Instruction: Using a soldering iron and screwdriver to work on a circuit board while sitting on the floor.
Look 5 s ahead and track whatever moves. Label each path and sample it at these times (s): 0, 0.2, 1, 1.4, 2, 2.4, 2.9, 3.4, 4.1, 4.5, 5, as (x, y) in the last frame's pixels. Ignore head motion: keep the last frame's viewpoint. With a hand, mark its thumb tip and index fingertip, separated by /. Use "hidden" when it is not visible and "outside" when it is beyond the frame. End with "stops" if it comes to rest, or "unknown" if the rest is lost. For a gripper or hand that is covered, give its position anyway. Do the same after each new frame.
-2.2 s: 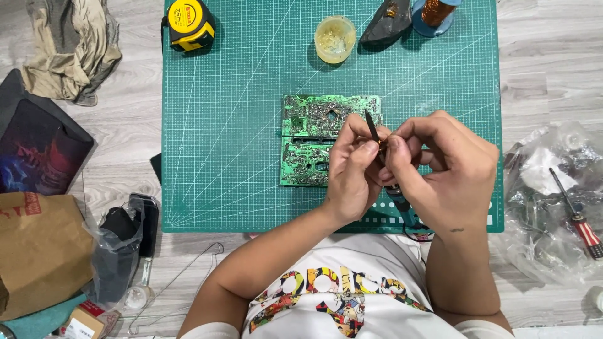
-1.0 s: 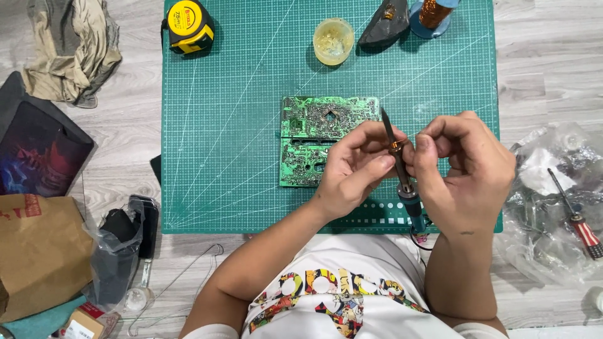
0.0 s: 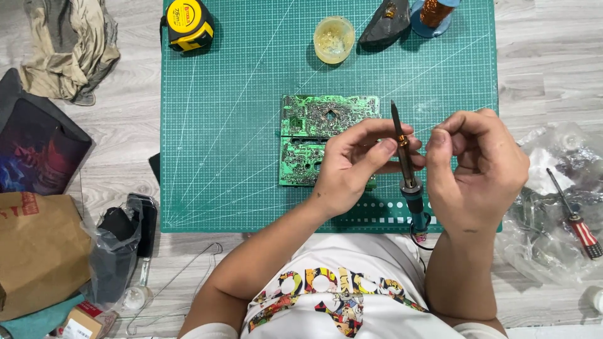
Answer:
soldering iron with teal handle: (409, 177) (409, 178) (400, 173) (401, 172) (400, 174) (400, 175) (397, 173) stops
left hand: (391, 147)/(407, 129) (394, 145)/(405, 132) (382, 139)/(389, 130) (383, 137)/(391, 128) (381, 137)/(390, 129) (378, 135)/(389, 128) (378, 131)/(387, 121) (377, 130)/(386, 119) (382, 133)/(394, 123) (382, 134)/(392, 123) (382, 129)/(393, 115)
right hand: (434, 132)/(441, 129) (434, 133)/(443, 129) (405, 142)/(407, 134) (410, 148)/(408, 142) (405, 146)/(405, 141) (400, 151)/(400, 144) (402, 149)/(399, 139) (396, 145)/(395, 137) (404, 140)/(404, 132) (400, 146)/(401, 137) (398, 146)/(396, 136)

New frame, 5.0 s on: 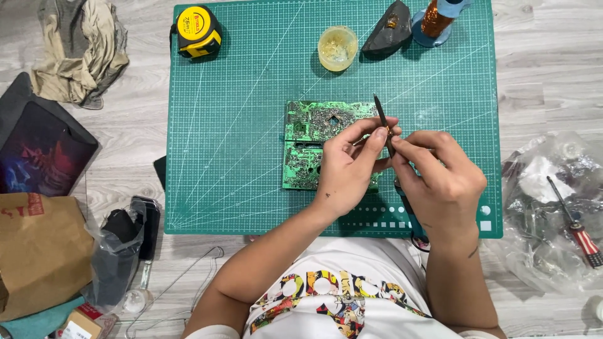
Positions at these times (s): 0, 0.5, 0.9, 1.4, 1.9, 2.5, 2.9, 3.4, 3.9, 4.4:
soldering iron with teal handle: (397, 173) (397, 173) (400, 178) (403, 178) (403, 179) (405, 182) (403, 181) (401, 181) stops
left hand: (384, 133)/(395, 120) (390, 139)/(398, 119) (392, 143)/(402, 123) (394, 147)/(405, 126) (393, 147)/(405, 126) (401, 154)/(409, 133) (398, 155)/(402, 133) (391, 152)/(397, 133) (390, 152)/(394, 131) (397, 151)/(401, 133)
right hand: (400, 149)/(398, 139) (403, 143)/(402, 135) (407, 140)/(408, 129) (411, 140)/(415, 133) (410, 138)/(415, 128) (420, 135)/(416, 128) (422, 141)/(411, 127) (405, 142)/(401, 133) (404, 149)/(404, 137) (408, 141)/(402, 146)

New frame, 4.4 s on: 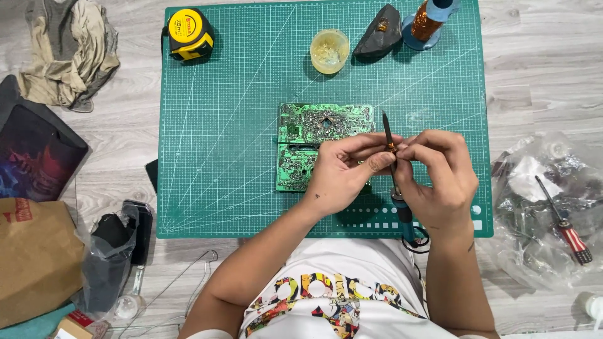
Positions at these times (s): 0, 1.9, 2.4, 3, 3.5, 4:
screwdriver with red and white handle: (563, 223) hidden (498, 213) stops
left hand: (393, 155)/(397, 136) (374, 152)/(382, 132) (380, 156)/(387, 131) (382, 166)/(388, 140) stops

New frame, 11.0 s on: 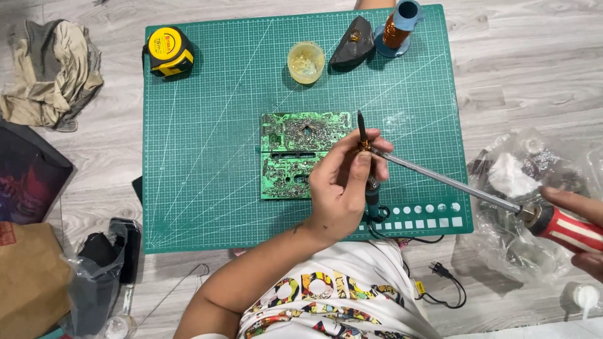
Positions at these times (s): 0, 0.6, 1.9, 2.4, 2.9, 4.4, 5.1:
soldering iron with teal handle: (371, 179) (376, 178) (378, 184) (378, 178) (375, 177) (140, 126) (250, 218)
screwdriver with red and white handle: (514, 208) (518, 213) (527, 237) (512, 235) (516, 221) (428, 158) (337, 225)
left hand: (373, 160)/(378, 132) (378, 156)/(386, 127) (374, 166)/(390, 132) (380, 167)/(376, 137) (379, 166)/(376, 134) (137, 52)/outside (270, 183)/(282, 166)
right hand: (566, 248)/(560, 191) (574, 262)/(561, 202) (570, 285)/(566, 226) (557, 294)/(550, 229) (548, 230)/(542, 236) (454, 210)/(444, 166) (357, 254)/(346, 222)

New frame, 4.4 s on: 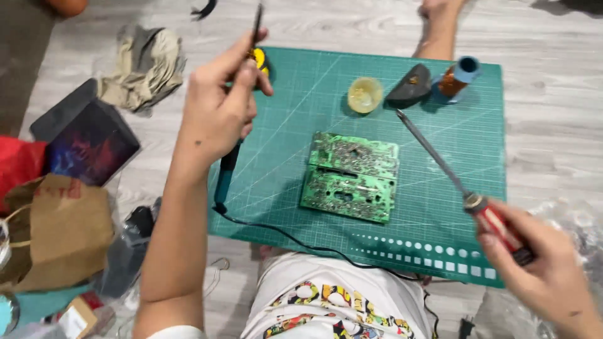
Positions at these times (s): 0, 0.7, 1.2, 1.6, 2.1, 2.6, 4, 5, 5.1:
soldering iron with teal handle: (237, 122) (289, 216) (289, 213) (289, 213) (290, 214) (290, 215) (291, 214) (305, 215) (305, 216)
screwdriver with red and white handle: (464, 192) (364, 240) (364, 238) (364, 238) (363, 238) (362, 240) (362, 239) (383, 252) (382, 250)
left hand: (252, 68)/(264, 30) (312, 189)/(324, 177) (310, 187)/(322, 174) (311, 190)/(323, 174) (311, 191)/(324, 178) (311, 192)/(323, 178) (312, 192)/(324, 179) (321, 202)/(331, 183) (321, 201)/(332, 183)
right hand: (483, 243)/(478, 202) (380, 271)/(373, 240) (381, 268)/(373, 237) (379, 268)/(372, 236) (377, 267)/(370, 235) (377, 268)/(370, 236) (375, 268)/(371, 236) (408, 276)/(388, 255) (407, 274)/(385, 250)

